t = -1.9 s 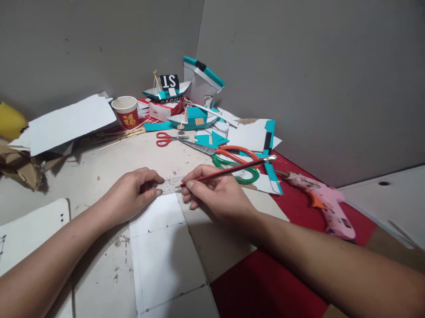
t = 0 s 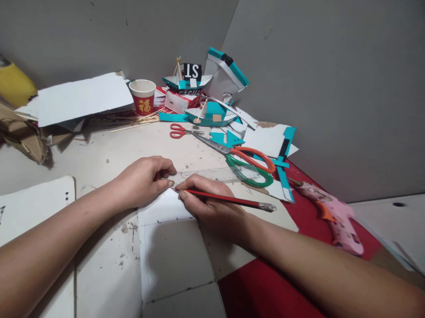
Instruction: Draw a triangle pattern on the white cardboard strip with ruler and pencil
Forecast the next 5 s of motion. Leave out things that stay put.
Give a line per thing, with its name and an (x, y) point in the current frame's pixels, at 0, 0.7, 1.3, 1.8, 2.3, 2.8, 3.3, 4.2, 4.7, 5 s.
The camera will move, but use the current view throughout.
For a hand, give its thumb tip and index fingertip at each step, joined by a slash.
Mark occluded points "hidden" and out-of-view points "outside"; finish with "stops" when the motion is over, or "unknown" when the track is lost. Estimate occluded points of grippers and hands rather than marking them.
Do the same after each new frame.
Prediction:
red and black pencil: (224, 198) (225, 199) (225, 195) (226, 193) (265, 189) (234, 183) (231, 188) (286, 199) (285, 201) (280, 203)
clear plastic ruler: (201, 175) (201, 175) (202, 175) (201, 175) (197, 177) (197, 178) (186, 177) (181, 171) (178, 175) (180, 175)
left hand: (170, 180)/(174, 178) (170, 181)/(174, 179) (170, 181)/(175, 179) (170, 180)/(174, 179) (173, 175)/(178, 174) (171, 170)/(175, 170) (171, 161)/(169, 162) (153, 179)/(154, 177) (151, 175)/(156, 177) (153, 175)/(156, 178)
right hand: (182, 194)/(178, 196) (183, 193)/(178, 195) (183, 193)/(179, 196) (183, 192)/(180, 196) (217, 161)/(203, 155) (215, 184)/(204, 166) (205, 183)/(196, 166) (232, 158)/(222, 144) (224, 163)/(214, 150) (220, 166)/(209, 154)

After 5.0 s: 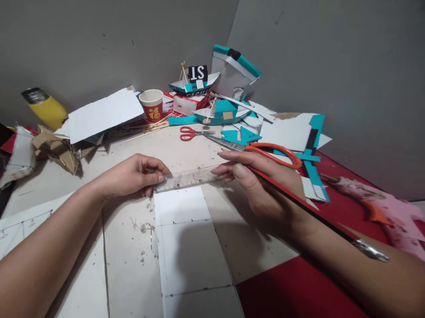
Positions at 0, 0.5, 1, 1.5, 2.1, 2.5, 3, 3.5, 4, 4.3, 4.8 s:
red and black pencil: (299, 203) (296, 205) (293, 204) (293, 182) (222, 178) (224, 184) (220, 192) (221, 195) (220, 198) stops
left hand: (166, 179)/(170, 181) (165, 182)/(170, 182) (165, 185)/(169, 184) (164, 187)/(169, 185) stops
right hand: (231, 167)/(218, 155) (228, 170)/(215, 159) (225, 171)/(213, 162) (253, 165)/(218, 170) (174, 190)/(179, 190) (177, 196)/(181, 197) (178, 198)/(178, 197) (179, 199)/(177, 199) stops

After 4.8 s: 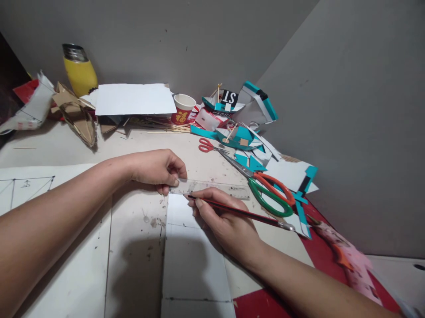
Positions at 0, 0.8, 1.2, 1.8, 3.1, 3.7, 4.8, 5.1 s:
red and black pencil: (240, 212) (240, 212) (240, 210) (241, 208) (367, 196) (325, 203) (324, 198) (316, 193)
clear plastic ruler: (209, 188) (208, 186) (208, 186) (208, 186) (293, 173) (260, 185) (263, 186) (240, 171)
left hand: (180, 187)/(185, 187) (182, 187)/(184, 183) (182, 187)/(185, 183) (182, 187)/(185, 183) (257, 206)/(241, 199) (232, 195)/(220, 196) (232, 201)/(226, 197) (220, 193)/(210, 190)
right hand: (195, 200)/(190, 201) (195, 200)/(190, 201) (195, 199)/(191, 202) (195, 199)/(191, 201) (320, 151)/(288, 156) (281, 172)/(256, 173) (282, 168)/(262, 171) (285, 160)/(263, 168)

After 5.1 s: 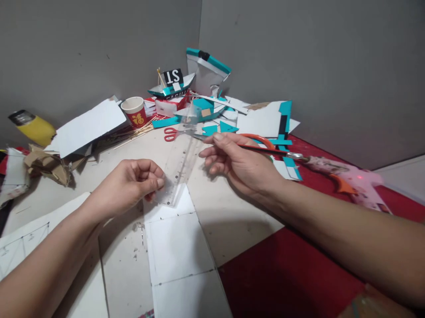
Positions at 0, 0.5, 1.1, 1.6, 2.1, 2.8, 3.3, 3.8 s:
red and black pencil: (251, 148) (252, 149) (244, 153) (244, 156) (241, 157) (240, 158) (234, 162) (223, 175)
clear plastic ruler: (183, 157) (179, 170) (180, 172) stops
left hand: (171, 186)/(164, 185) (174, 189)/(164, 194) (176, 191)/(167, 196) (177, 193)/(167, 198) (169, 187)/(169, 188) (184, 209)/(185, 177) (177, 199)/(182, 174) (178, 202)/(183, 176)
right hand: (209, 132)/(207, 143) (206, 136)/(201, 147) (205, 143)/(197, 152) (203, 144)/(197, 152) (201, 145)/(196, 153) (202, 148)/(195, 153) (200, 152)/(195, 157) (194, 164)/(188, 158)

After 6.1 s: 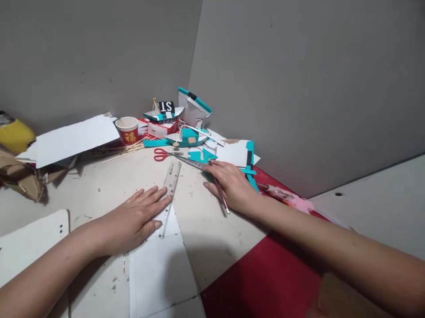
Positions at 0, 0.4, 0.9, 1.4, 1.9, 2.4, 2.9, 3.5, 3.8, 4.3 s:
red and black pencil: (220, 190) (212, 181) (208, 199) (224, 285) outside (264, 236) (224, 239) (231, 255) (244, 254) (254, 258)
clear plastic ruler: (168, 196) (169, 197) (169, 195) (169, 194) (163, 195) (149, 230) (150, 231) (153, 223) (152, 250) (145, 255)
white cardboard strip: (161, 269) (161, 269) (161, 269) (161, 269) (164, 280) (192, 225) (187, 223) (189, 239) (200, 254) (208, 259)
left hand: (162, 221)/(172, 198) (162, 220)/(172, 198) (163, 221)/(172, 196) (164, 221)/(171, 196) (160, 220)/(167, 196) (171, 271)/(157, 226) (154, 280)/(157, 225) (157, 262)/(160, 220) (164, 310)/(163, 244) outside/(164, 252)
right hand: (206, 184)/(200, 173) (203, 175)/(196, 170) (198, 186)/(188, 176) (195, 271)/(180, 235) outside (240, 221)/(223, 221) (205, 258)/(193, 207) (210, 273)/(194, 221) (227, 279)/(203, 224) (237, 278)/(210, 228)

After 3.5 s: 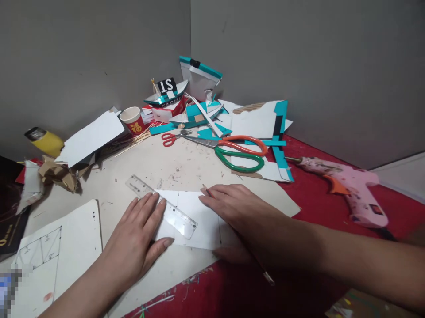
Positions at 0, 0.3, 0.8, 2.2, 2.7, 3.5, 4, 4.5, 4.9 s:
red and black pencil: (238, 235) (251, 235) (263, 239) (265, 240) (267, 240) (265, 240) (262, 239) (266, 241) (266, 241)
clear plastic ruler: (161, 206) (162, 229) (157, 232) (150, 224) stops
white cardboard strip: (198, 219) (207, 233) (215, 237) (214, 233) stops
left hand: (168, 239)/(167, 204) (175, 275)/(170, 224) (179, 290)/(171, 231) (187, 316)/(188, 244) (188, 317)/(185, 237) (190, 317)/(186, 236) (188, 313)/(185, 239) (189, 304)/(186, 238) (188, 302)/(184, 239)
right hand: (216, 250)/(199, 203) (233, 256)/(205, 207) (246, 256)/(214, 209) (244, 253)/(212, 211) (244, 253)/(212, 212) (243, 250)/(214, 214) (247, 255)/(214, 213) (245, 251)/(215, 214) (244, 252)/(214, 213)

